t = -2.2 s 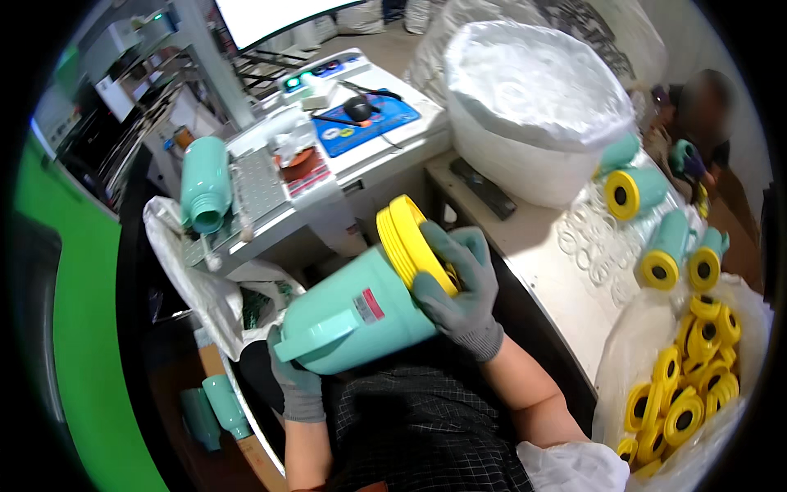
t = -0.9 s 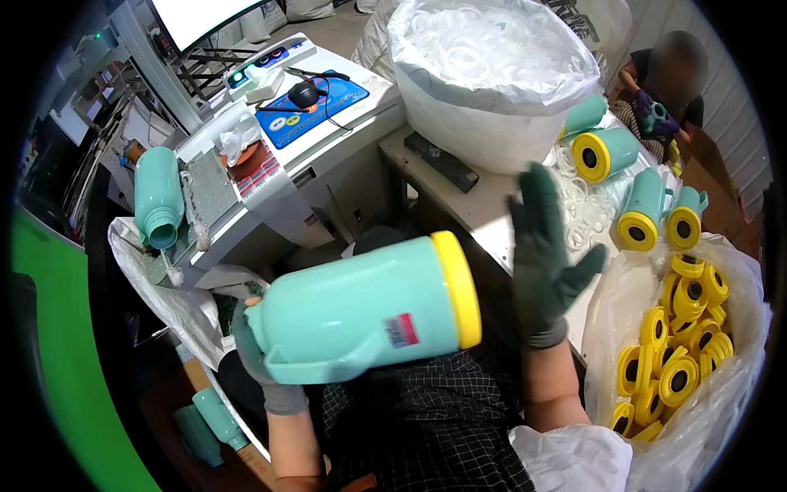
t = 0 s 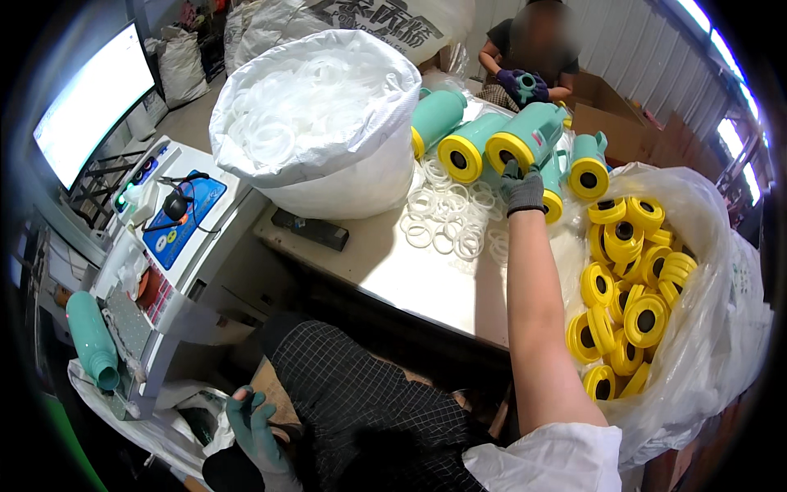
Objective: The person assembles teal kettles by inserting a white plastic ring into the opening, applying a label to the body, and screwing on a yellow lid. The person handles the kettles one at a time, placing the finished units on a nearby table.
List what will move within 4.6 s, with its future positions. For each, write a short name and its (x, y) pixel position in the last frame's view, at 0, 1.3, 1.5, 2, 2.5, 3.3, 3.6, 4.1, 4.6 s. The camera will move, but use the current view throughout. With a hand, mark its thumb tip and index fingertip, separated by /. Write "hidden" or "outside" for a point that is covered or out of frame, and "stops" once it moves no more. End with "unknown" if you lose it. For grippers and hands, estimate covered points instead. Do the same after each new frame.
teal kettle: (532, 130) (513, 128) stops
teal kettle: hidden outside (225, 432) (291, 433) (300, 439) (275, 464) (291, 443) (295, 446) (300, 443)
left hand: (258, 411)/(246, 389) outside outside/(203, 485) (338, 437)/(276, 409) (365, 432)/(322, 395) (280, 464)/(235, 435) (284, 448)/(243, 410) (288, 449)/(243, 416) (294, 442)/(251, 421)
right hand: (533, 163)/(523, 159) (247, 460)/(227, 431) (242, 453)/(245, 445) (323, 440)/(301, 434) (358, 431)/(349, 420) (265, 390)/(260, 379) (414, 265)/(415, 256) (419, 218)/(427, 213) (278, 436)/(261, 420)

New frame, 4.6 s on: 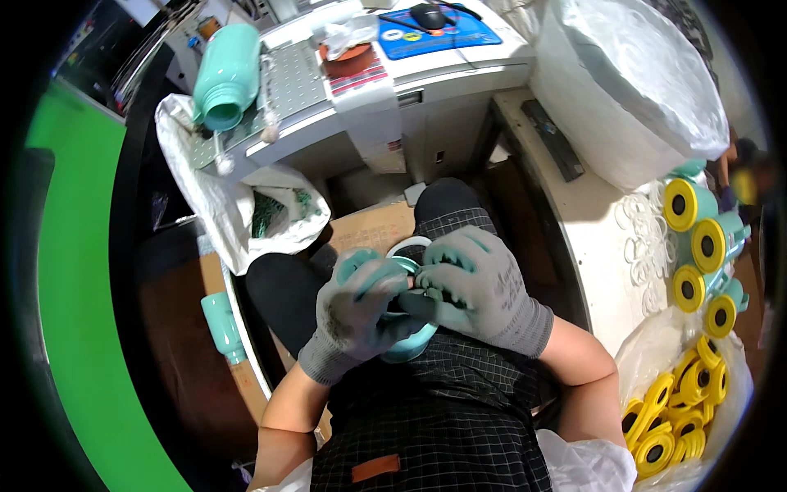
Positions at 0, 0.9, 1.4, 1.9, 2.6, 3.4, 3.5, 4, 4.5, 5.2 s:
teal kettle: (228, 74) (228, 74) (228, 74) (228, 74) (228, 74) (228, 74) (228, 74) (228, 74) (228, 74) (201, 271)
teal kettle: (406, 317) (373, 329) (379, 324) (403, 288) (394, 284) (430, 327) (433, 325) (375, 309) (374, 299) (312, 63)
red and white barcode label: hidden hidden hidden hidden (403, 187) (357, 257) (352, 265) (327, 306) (344, 270) (251, 43)
left hand: (421, 318)/(414, 271) (367, 274)/(378, 247) (380, 266)/(383, 253) (375, 154)/(358, 153) (391, 191)/(383, 161) (432, 323)/(424, 311) (458, 339)/(454, 329) (316, 307)/(322, 307) (283, 303)/(263, 304) (258, 291)/(167, 280)
right hand: (423, 305)/(421, 276) (392, 321)/(403, 296) (395, 326)/(415, 304) (438, 286)/(459, 247) (401, 224)/(406, 181) (490, 355)/(498, 291) (496, 375)/(503, 313) (441, 367)/(443, 329) (445, 354)/(454, 297) (371, 140)/(349, 87)

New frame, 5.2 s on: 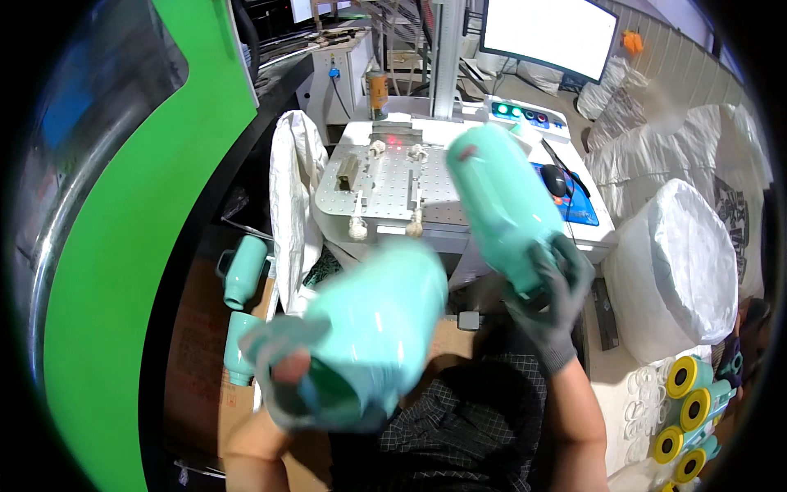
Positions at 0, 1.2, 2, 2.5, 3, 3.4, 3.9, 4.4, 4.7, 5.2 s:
teal kettle: (366, 330) (415, 415) (415, 378) (458, 385) (463, 392) (474, 396) (447, 400) (502, 394) (533, 407) (734, 359)
teal kettle: (504, 207) (395, 147) stops
yellow screw lid: hidden hidden outside (566, 382) (556, 388) (571, 406) (516, 428) (605, 415) (609, 405) (730, 361)
red and white barcode label: (466, 154) hidden (446, 415) (476, 377) (492, 389) (502, 411) (469, 438) (527, 413) (570, 428) hidden
left hand: (394, 365)/(348, 327) (396, 382)/(397, 338) (367, 333)/(380, 316) (369, 361)/(383, 356) (363, 367)/(377, 364) (380, 369)/(382, 355) (379, 348)/(400, 351) (394, 346)/(412, 338) (464, 381)/(469, 351) (479, 392)/(486, 368)
right hand: (511, 285)/(531, 249) (554, 384)/(579, 364) outside (537, 406)/(562, 371) (531, 417)/(546, 382) (550, 428)/(553, 400) (654, 387)/(623, 336) (611, 423)/(594, 371) (583, 419)/(581, 402) (709, 371)/(702, 358)

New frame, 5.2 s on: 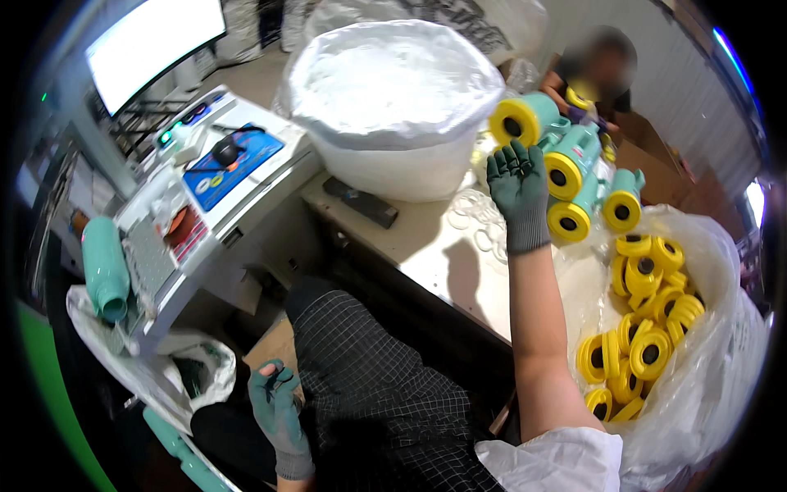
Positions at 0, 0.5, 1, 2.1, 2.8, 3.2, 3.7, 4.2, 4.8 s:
teal kettle: (536, 114) hidden hidden (500, 168) (500, 168) (500, 168) hidden hidden hidden
teal kettle: (203, 472) (203, 472) outside (279, 408) (278, 418) (302, 401) (300, 397) (291, 404) (294, 415)
yellow screw lid: (513, 124) hidden hidden (518, 150) (518, 150) (518, 150) hidden hidden hidden
white plastic ring: hidden hidden hidden hidden hidden hidden (317, 328) (276, 384) hidden
left hand: (286, 382)/(272, 360) (217, 467)/(220, 473) (215, 491)/outside (363, 396)/(331, 351) (316, 430)/(275, 396) (301, 402)/(272, 360) (328, 398)/(265, 358) (311, 415)/(283, 404) (271, 404)/(264, 388)
right hand: (534, 147)/(513, 143) (315, 399)/(305, 402) (283, 408)/(276, 405) (365, 401)/(359, 387) (255, 354)/(242, 318) (481, 263)/(483, 254) (340, 343)/(333, 333) (314, 430)/(300, 403) (304, 431)/(307, 412)

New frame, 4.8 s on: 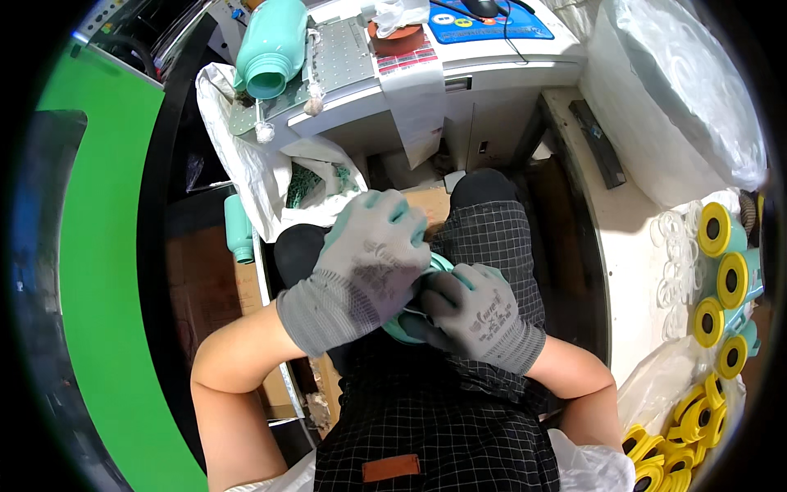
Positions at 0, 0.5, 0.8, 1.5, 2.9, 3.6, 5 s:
teal kettle: (272, 46) (272, 46) (272, 46) (272, 46) (272, 46) (272, 46) (359, 309)
teal kettle: (416, 301) (434, 314) (438, 317) (440, 281) (406, 285) (384, 289) (277, 39)
red and white barcode label: hidden hidden hidden (463, 188) (358, 274) (362, 270) hidden
long strip of labels: (414, 102) (414, 102) (402, 109) (428, 117) (412, 100) stops
left hand: (401, 277)/(409, 257) (451, 242)/(449, 197) (407, 134)/(388, 129) (446, 194)/(432, 159) (344, 284)/(346, 282) (357, 278)/(326, 245) (377, 320)/(337, 270)
right hand: (414, 325)/(435, 308) (458, 352)/(470, 335) (488, 385)/(497, 354) (476, 194)/(467, 183) (476, 351)/(493, 292) (462, 350)/(486, 284) (292, 86)/(270, 52)

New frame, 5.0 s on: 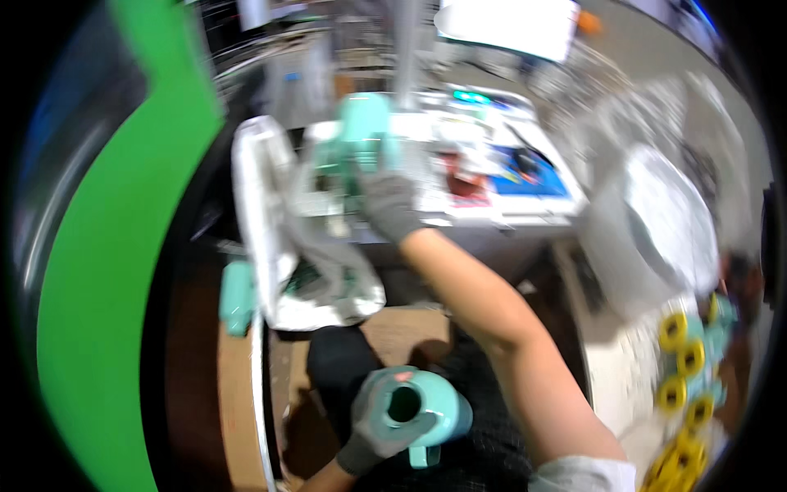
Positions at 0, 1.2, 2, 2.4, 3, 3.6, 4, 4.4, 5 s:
teal kettle: (421, 408) (403, 343) (469, 371) (495, 384) (712, 297) hidden hidden hidden hidden
yellow screw lid: hidden (654, 410) (562, 358) (555, 355) (696, 306) hidden hidden hidden hidden
red and white barcode label: hidden (450, 378) (498, 370) (543, 404) hidden hidden hidden hidden hidden
long strip of labels: (458, 236) (458, 236) (458, 236) (458, 236) (458, 236) (458, 236) (457, 219) (466, 218) (466, 243)
red-brown round weight with tissue: (464, 176) (464, 176) (464, 176) (464, 176) (464, 176) (464, 176) (464, 176) (452, 167) (452, 150)
left hand: (431, 417)/(402, 375) (370, 312)/(375, 289) (375, 368)/(382, 353) (459, 404)/(440, 364) (513, 413)/(513, 378) (449, 310)/(428, 276) (472, 252)/(437, 230) (471, 234)/(468, 243) (472, 337)/(462, 347)
right hand: (357, 191)/(349, 150) (645, 411)/(659, 405) (560, 389)/(567, 351) (571, 368)/(548, 366) (705, 331)/(701, 315) (508, 292)/(500, 280) (460, 192)/(489, 150) (440, 180)/(463, 151) (439, 160)/(463, 136)

